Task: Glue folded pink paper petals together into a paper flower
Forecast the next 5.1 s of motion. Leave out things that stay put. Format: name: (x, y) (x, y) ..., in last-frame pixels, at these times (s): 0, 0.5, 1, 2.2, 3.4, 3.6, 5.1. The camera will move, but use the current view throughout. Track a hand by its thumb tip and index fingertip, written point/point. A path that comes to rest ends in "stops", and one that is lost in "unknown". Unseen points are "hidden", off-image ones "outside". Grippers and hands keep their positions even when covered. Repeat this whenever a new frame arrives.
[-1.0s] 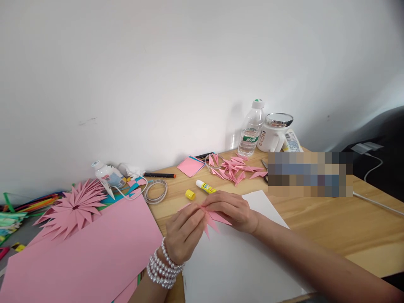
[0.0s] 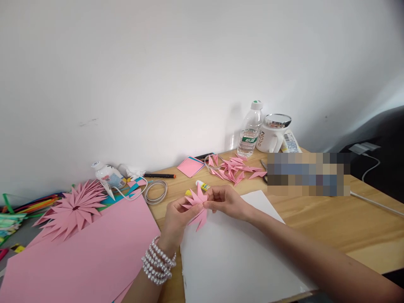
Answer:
small unfinished pink paper flower: (198, 206) (198, 214) (197, 210) (189, 209) (189, 208) (189, 208) (186, 207)
yellow and white glue stick: (204, 186) (204, 186) (204, 186) (210, 191) (213, 189) (212, 195) hidden
left hand: (216, 203)/(215, 202) (215, 202)/(211, 211) (216, 201)/(214, 207) (208, 199)/(207, 203) (207, 200)/(205, 204) (208, 199)/(205, 204) (203, 197)/(199, 205)
right hand: (217, 205)/(221, 204) (216, 213)/(216, 206) (216, 205)/(220, 198) (220, 193)/(223, 190) (221, 194)/(224, 189) (222, 201)/(222, 195) unknown

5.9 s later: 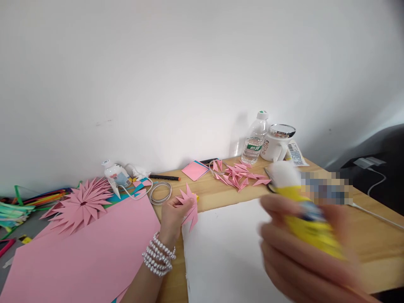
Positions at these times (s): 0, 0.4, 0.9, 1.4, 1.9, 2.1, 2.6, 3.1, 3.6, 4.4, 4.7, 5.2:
small unfinished pink paper flower: (189, 206) (188, 206) (192, 208) (196, 206) (209, 210) (212, 213) (214, 213) (213, 213) (215, 214) (214, 214) (196, 205) (199, 208)
yellow and white glue stick: (306, 217) (213, 199) (217, 197) (220, 189) (223, 190) (221, 192) (222, 190) (223, 193) (224, 192) (222, 183) (221, 187) (220, 189)
left hand: (209, 198)/(205, 204) (207, 197)/(203, 204) (212, 202)/(205, 211) (213, 204)/(211, 209) (214, 214)/(222, 209) (218, 218)/(226, 213) (220, 218)/(227, 212) (219, 217)/(226, 213) (221, 220)/(230, 215) (221, 215)/(229, 213) (213, 200)/(210, 202) (217, 200)/(213, 205)
right hand: (295, 228)/(262, 236) (225, 200)/(223, 196) (227, 198)/(224, 196) (233, 190)/(232, 186) (238, 183)/(234, 182) (234, 188)/(233, 184) (232, 187)/(238, 187) (233, 188)/(237, 187) (233, 186)/(238, 187) (234, 185)/(240, 184) (234, 193)/(229, 194) (234, 194)/(223, 188)

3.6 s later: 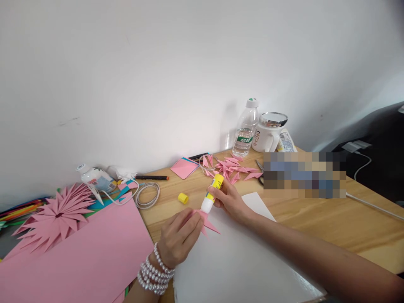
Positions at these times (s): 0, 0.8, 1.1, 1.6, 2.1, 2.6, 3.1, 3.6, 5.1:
small unfinished pink paper flower: (202, 221) (201, 222) (182, 211) (185, 214) (187, 215) (185, 214) (181, 212) (178, 213) (176, 211)
yellow and white glue stick: (212, 194) (209, 186) (209, 189) (199, 199) (197, 202) (197, 202) (196, 202) (203, 198) (202, 198)
left hand: (209, 226)/(218, 220) (208, 222)/(216, 220) (200, 204)/(197, 207) (204, 205)/(202, 209) (206, 206)/(205, 209) (203, 204)/(201, 207) (196, 200)/(196, 204) (190, 198)/(191, 200) (190, 199)/(188, 202)
right hand: (221, 187)/(228, 188) (223, 186)/(230, 184) (224, 192)/(219, 194) (223, 195)/(211, 191) (222, 205)/(202, 199) (223, 204)/(204, 198) (219, 211)/(202, 200) (221, 195)/(216, 189) (222, 195)/(216, 187)

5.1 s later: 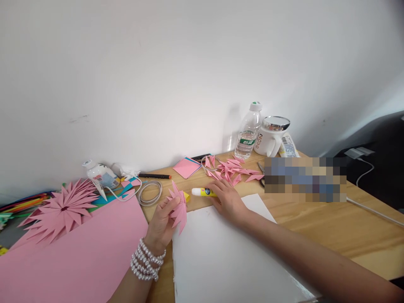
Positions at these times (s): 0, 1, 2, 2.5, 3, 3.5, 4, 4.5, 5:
small unfinished pink paper flower: (179, 207) (182, 209) (191, 213) (194, 215) (193, 214) (196, 215) stops
folded pink paper petal: hidden (220, 178) (207, 200) (205, 203) stops
left hand: (193, 196)/(190, 200) (199, 199)/(195, 204) (208, 206)/(205, 211) (212, 209)/(210, 214) (210, 207)/(208, 211) (212, 210)/(209, 213) (212, 210)/(209, 214) (213, 211)/(211, 214) (215, 211)/(209, 218)
right hand: (223, 194)/(217, 187) (238, 177)/(233, 175) (221, 199)/(222, 200) (218, 206)/(218, 203) (218, 211)/(210, 202) (217, 211)/(210, 203) (216, 211)/(210, 205) (215, 211)/(210, 206) (215, 213)/(218, 211)

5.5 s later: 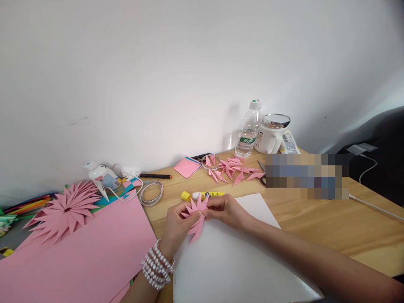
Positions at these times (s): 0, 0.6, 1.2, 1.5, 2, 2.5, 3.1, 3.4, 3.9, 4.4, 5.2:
small unfinished pink paper flower: (198, 215) (199, 222) (197, 215) (204, 222) (207, 222) (198, 219) (185, 208) (186, 211) (187, 216) stops
yellow and white glue stick: (208, 195) (208, 195) (208, 195) (208, 195) (208, 195) (208, 195) (209, 185) (208, 196) (206, 199) stops
left hand: (216, 210)/(211, 217) (220, 212)/(221, 215) (214, 209)/(212, 211) (211, 224)/(223, 227) (216, 227)/(223, 230) (211, 217)/(217, 216) (198, 199)/(195, 199) (202, 201)/(199, 202) (205, 205)/(199, 210) stops
right hand: (215, 215)/(221, 218) (215, 220)/(214, 207) (214, 214)/(216, 213) (226, 215)/(219, 216) (231, 216)/(226, 226) (223, 207)/(221, 202) (228, 187)/(221, 180) (223, 198)/(218, 189) (222, 201)/(217, 194) stops

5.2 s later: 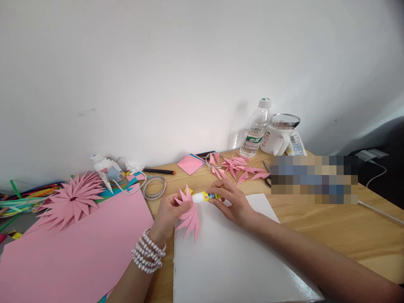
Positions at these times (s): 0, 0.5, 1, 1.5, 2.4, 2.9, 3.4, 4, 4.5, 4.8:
small unfinished pink paper flower: (189, 212) (190, 205) (197, 206) (197, 206) (199, 207) (199, 208) (169, 197) (175, 196) (186, 199) (194, 211)
yellow and white glue stick: (208, 197) (217, 187) (220, 194) (221, 196) (222, 195) (222, 194) (214, 196) (218, 185) (216, 188) (216, 188)
folded pink paper petal: hidden hidden hidden hidden hidden hidden hidden hidden (232, 169) (213, 189)
left hand: (209, 202)/(203, 206) (209, 203)/(205, 205) (207, 206)/(215, 206) (207, 208)/(215, 206) (210, 211)/(218, 209) (210, 213)/(218, 211) (187, 194)/(183, 190) (194, 192)/(189, 190) (201, 192)/(197, 194) (212, 203)/(207, 205)
right hand: (226, 198)/(220, 192) (231, 184)/(232, 187) (231, 186)/(234, 191) (231, 190)/(236, 194) (232, 189)/(237, 194) (232, 187)/(236, 192) (223, 196)/(226, 195) (231, 183)/(229, 184) (247, 176)/(241, 176) (226, 191)/(226, 191)

